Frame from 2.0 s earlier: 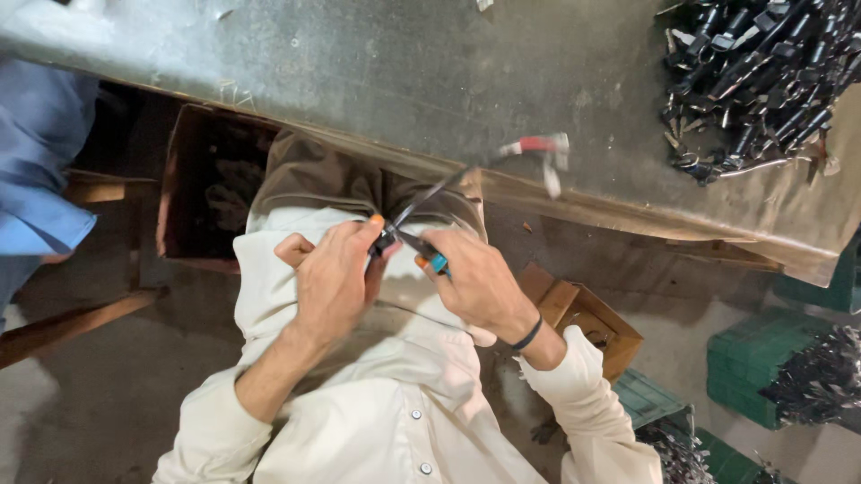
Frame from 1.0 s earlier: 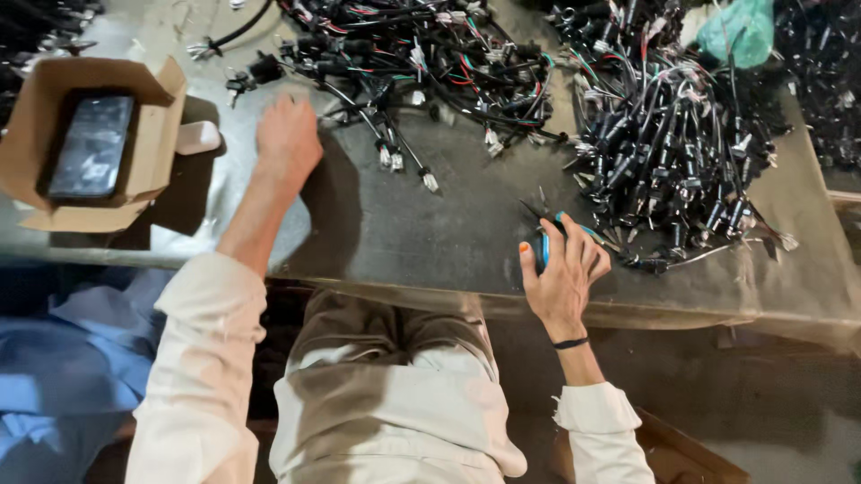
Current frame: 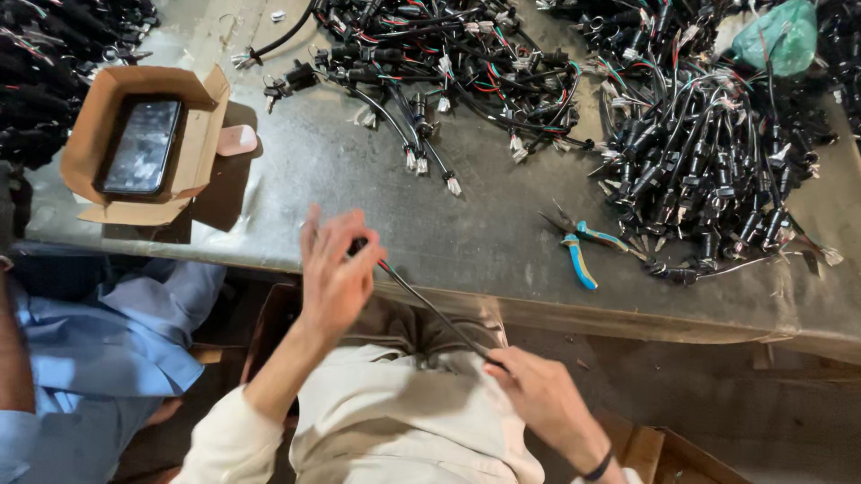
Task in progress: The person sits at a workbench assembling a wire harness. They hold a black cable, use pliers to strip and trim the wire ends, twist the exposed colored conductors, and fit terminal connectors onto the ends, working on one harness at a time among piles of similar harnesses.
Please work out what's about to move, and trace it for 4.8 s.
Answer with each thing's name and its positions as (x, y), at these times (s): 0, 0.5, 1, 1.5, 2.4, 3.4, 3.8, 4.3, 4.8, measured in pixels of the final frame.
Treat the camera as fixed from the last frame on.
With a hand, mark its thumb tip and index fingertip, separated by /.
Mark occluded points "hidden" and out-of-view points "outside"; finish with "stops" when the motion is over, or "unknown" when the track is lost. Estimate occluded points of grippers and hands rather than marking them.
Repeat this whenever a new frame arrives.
blue-handled pliers: (574, 237) (574, 237) (574, 237) (574, 237) (574, 237) (574, 237) (574, 237) (574, 237) (462, 369)
black key switch wire harness: (428, 304) (391, 291) (422, 318) (520, 347) (536, 369) (502, 342) (521, 384) (515, 317) (461, 273)
left hand: (372, 259)/(382, 253) (438, 302)/(407, 332) (413, 317)/(440, 304) (441, 344)/(437, 312) (447, 385)/(449, 370) (460, 364)/(459, 338) (472, 397)/(489, 365) (457, 357)/(452, 313) (408, 332)/(397, 310)
right hand: (490, 369)/(493, 353) (432, 396)/(467, 411) (470, 379)/(495, 396) (505, 367)/(525, 315) (481, 387)/(471, 379) (470, 372)/(462, 353) (487, 398)/(483, 386) (522, 319)/(531, 311) (469, 392)/(458, 362)

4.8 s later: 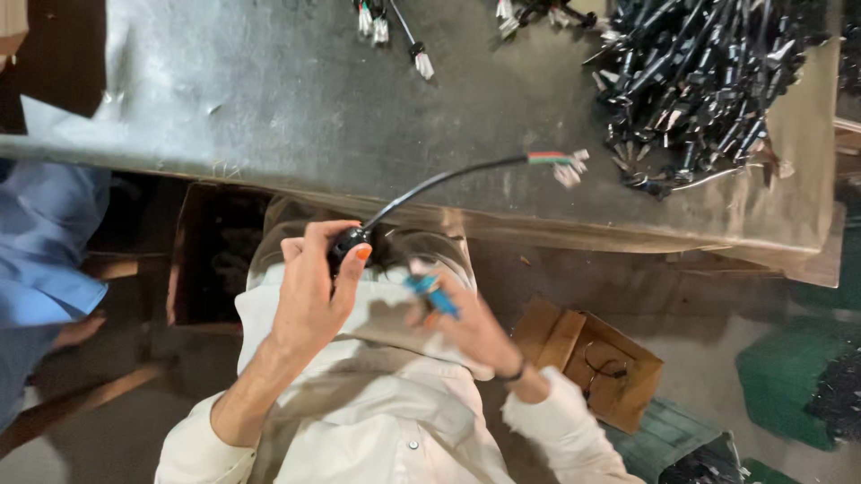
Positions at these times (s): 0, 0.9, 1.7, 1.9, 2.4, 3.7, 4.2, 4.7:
blue-handled pliers: (428, 289) (408, 285) (429, 292) (431, 298) (458, 256) (522, 94) stops
black key switch wire harness: (430, 183) (421, 212) (483, 285) (474, 274) (431, 176) hidden hidden hidden
black key switch wire harness: hidden hidden hidden hidden hidden (328, 177) (360, 196) (455, 254)
left hand: (367, 253)/(353, 227) (376, 276)/(357, 251) (399, 335)/(387, 307) (401, 334)/(384, 304) (429, 230)/(407, 201) (338, 199)/(345, 198) (396, 276)/(423, 251) (382, 240)/(389, 213)
right hand: (434, 311)/(422, 280) (405, 298)/(405, 272) (408, 287)/(418, 271) (410, 288)/(421, 285) (460, 254)/(459, 232) (380, 284)/(380, 276) (427, 287)/(439, 290) (589, 282)/(592, 286)

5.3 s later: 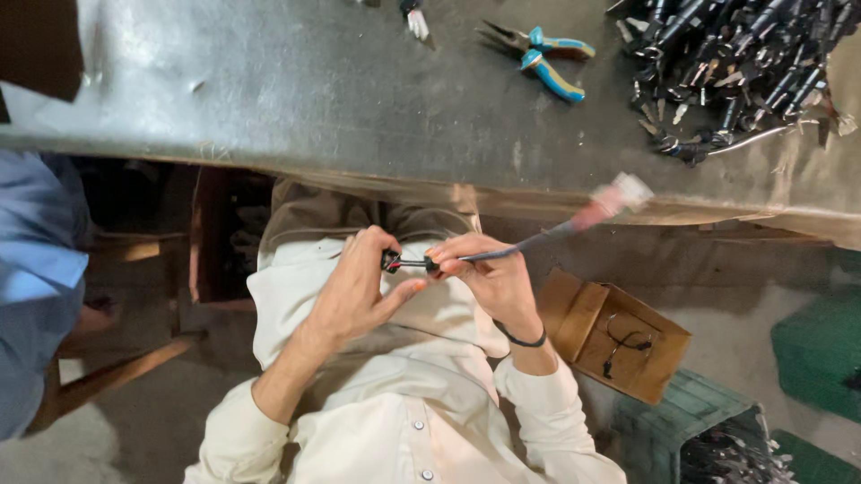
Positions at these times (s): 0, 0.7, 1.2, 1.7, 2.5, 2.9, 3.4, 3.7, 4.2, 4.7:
blue-handled pliers: (535, 51) (535, 51) (535, 51) (535, 51) (535, 51) (535, 51) (416, 265) (414, 244) (409, 257) (415, 263)
black key switch wire harness: (495, 253) (495, 253) (504, 277) (480, 298) (461, 235) (436, 172) (406, 181) (423, 204) (409, 179) (421, 183)
left hand: (421, 286)/(395, 248) (418, 288)/(423, 264) (420, 277)/(426, 270) (423, 289)/(417, 263) (414, 271)/(417, 221) (374, 257)/(359, 220) (356, 240)/(348, 217) (368, 260)/(358, 237) (372, 247)/(348, 222) (379, 253)/(360, 225)
right hand: (445, 264)/(440, 258) (447, 269)/(447, 253) (450, 278)/(442, 261) (434, 291)/(430, 275) (437, 253)/(434, 247) (519, 120)/(523, 104) (433, 307)/(409, 264) (415, 251)/(412, 227) (403, 268)/(403, 243) (405, 268)/(407, 243)

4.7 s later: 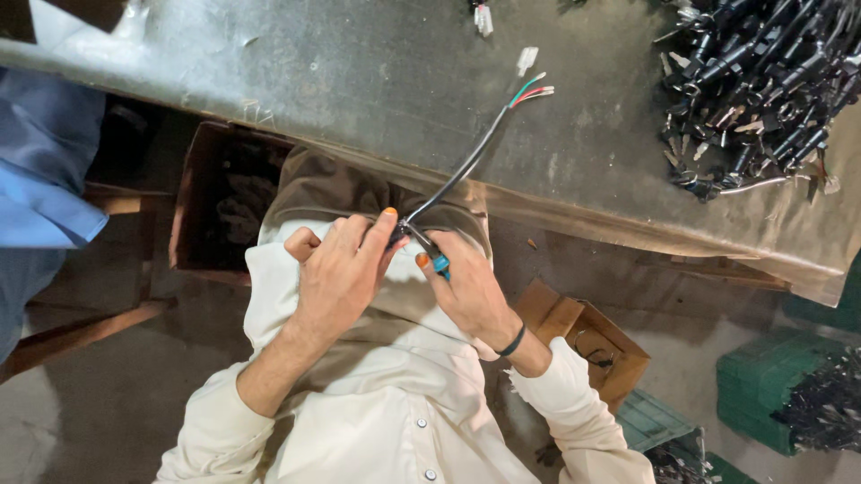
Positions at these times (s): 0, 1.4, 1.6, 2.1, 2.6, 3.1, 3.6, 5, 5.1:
blue-handled pliers: (433, 257) (440, 265) (445, 259) (635, 76) stops
black key switch wire harness: hidden hidden hidden hidden outside (494, 177) (408, 158) (535, 289) (524, 266)
left hand: (400, 242)/(388, 211) (408, 258)/(392, 231) (410, 247)/(393, 222) (541, 25)/outside outside (481, 277)/(479, 261) (443, 220)/(460, 207) (452, 269)/(451, 240) (448, 275)/(453, 247)
right hand: (423, 261)/(428, 236) (435, 272)/(439, 246) (441, 271)/(445, 246) (567, 137)/(628, 102) (567, 136)/(598, 117) (503, 211)/(486, 187) (494, 238)/(495, 216) (466, 262)/(468, 249) (471, 259)/(471, 247)

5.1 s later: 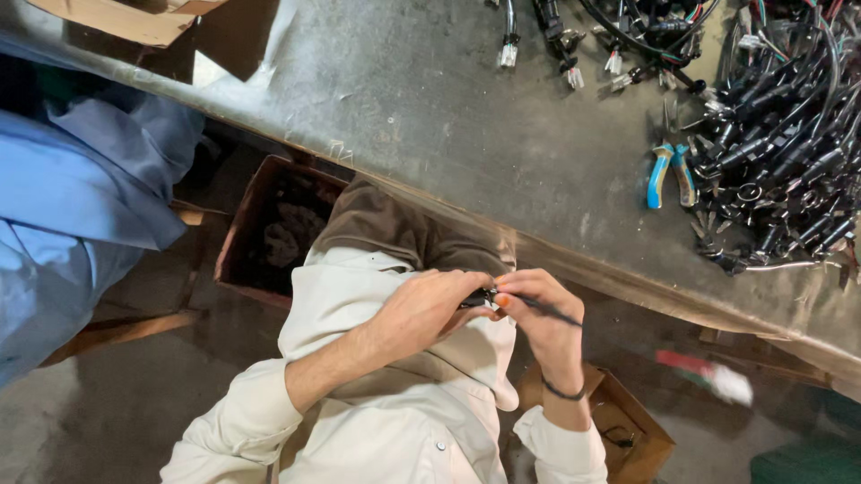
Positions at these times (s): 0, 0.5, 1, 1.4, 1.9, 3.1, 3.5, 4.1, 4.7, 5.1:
blue-handled pliers: (669, 155) (669, 155) (669, 155) (669, 155) (669, 155) (669, 155) (566, 259) (459, 288) (453, 302) (456, 309)
black key switch wire harness: (554, 313) (564, 318) (569, 336) (561, 350) (557, 283) (549, 257) (496, 184) (498, 250) (486, 226) (500, 247)
left hand: (481, 312)/(488, 287) (477, 316)/(484, 309) (469, 315)/(466, 290) (467, 319)/(463, 297) (487, 295)/(477, 274) (452, 300)/(455, 260) (426, 262)/(414, 230) (430, 289)/(423, 269) (425, 283)/(421, 261) (434, 305)/(426, 280)
right hand: (503, 302)/(504, 290) (506, 317)/(499, 302) (497, 321)/(491, 309) (485, 326)/(487, 305) (507, 300)/(493, 282) (557, 241)/(565, 229) (562, 275)/(569, 266) (458, 288)/(463, 269) (445, 320)/(450, 295) (445, 313)/(449, 291)

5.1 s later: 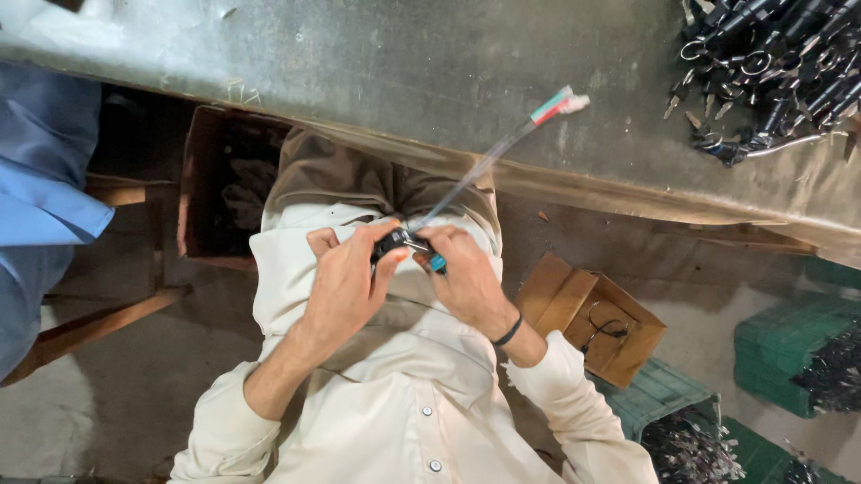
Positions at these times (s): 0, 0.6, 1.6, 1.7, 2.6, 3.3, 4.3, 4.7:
blue-handled pliers: (430, 254) (430, 256) (634, 3) stops
black key switch wire harness: (468, 177) (445, 165) hidden hidden hidden hidden hidden hidden
black key switch wire harness: hidden hidden outside outside (365, 137) (426, 157) (527, 232) (541, 259)
left hand: (404, 254)/(391, 228) (397, 249)/(380, 227) outside outside (413, 191)/(423, 178) (344, 136)/(358, 80) (457, 247)/(467, 244) (450, 262)/(454, 255)
right hand: (421, 258)/(421, 234) (424, 265)/(428, 240) (550, 99)/(587, 72) (552, 101)/(587, 77) (437, 252)/(435, 241) (520, 265)/(547, 265) (499, 244)/(486, 236) (486, 276)/(483, 261)

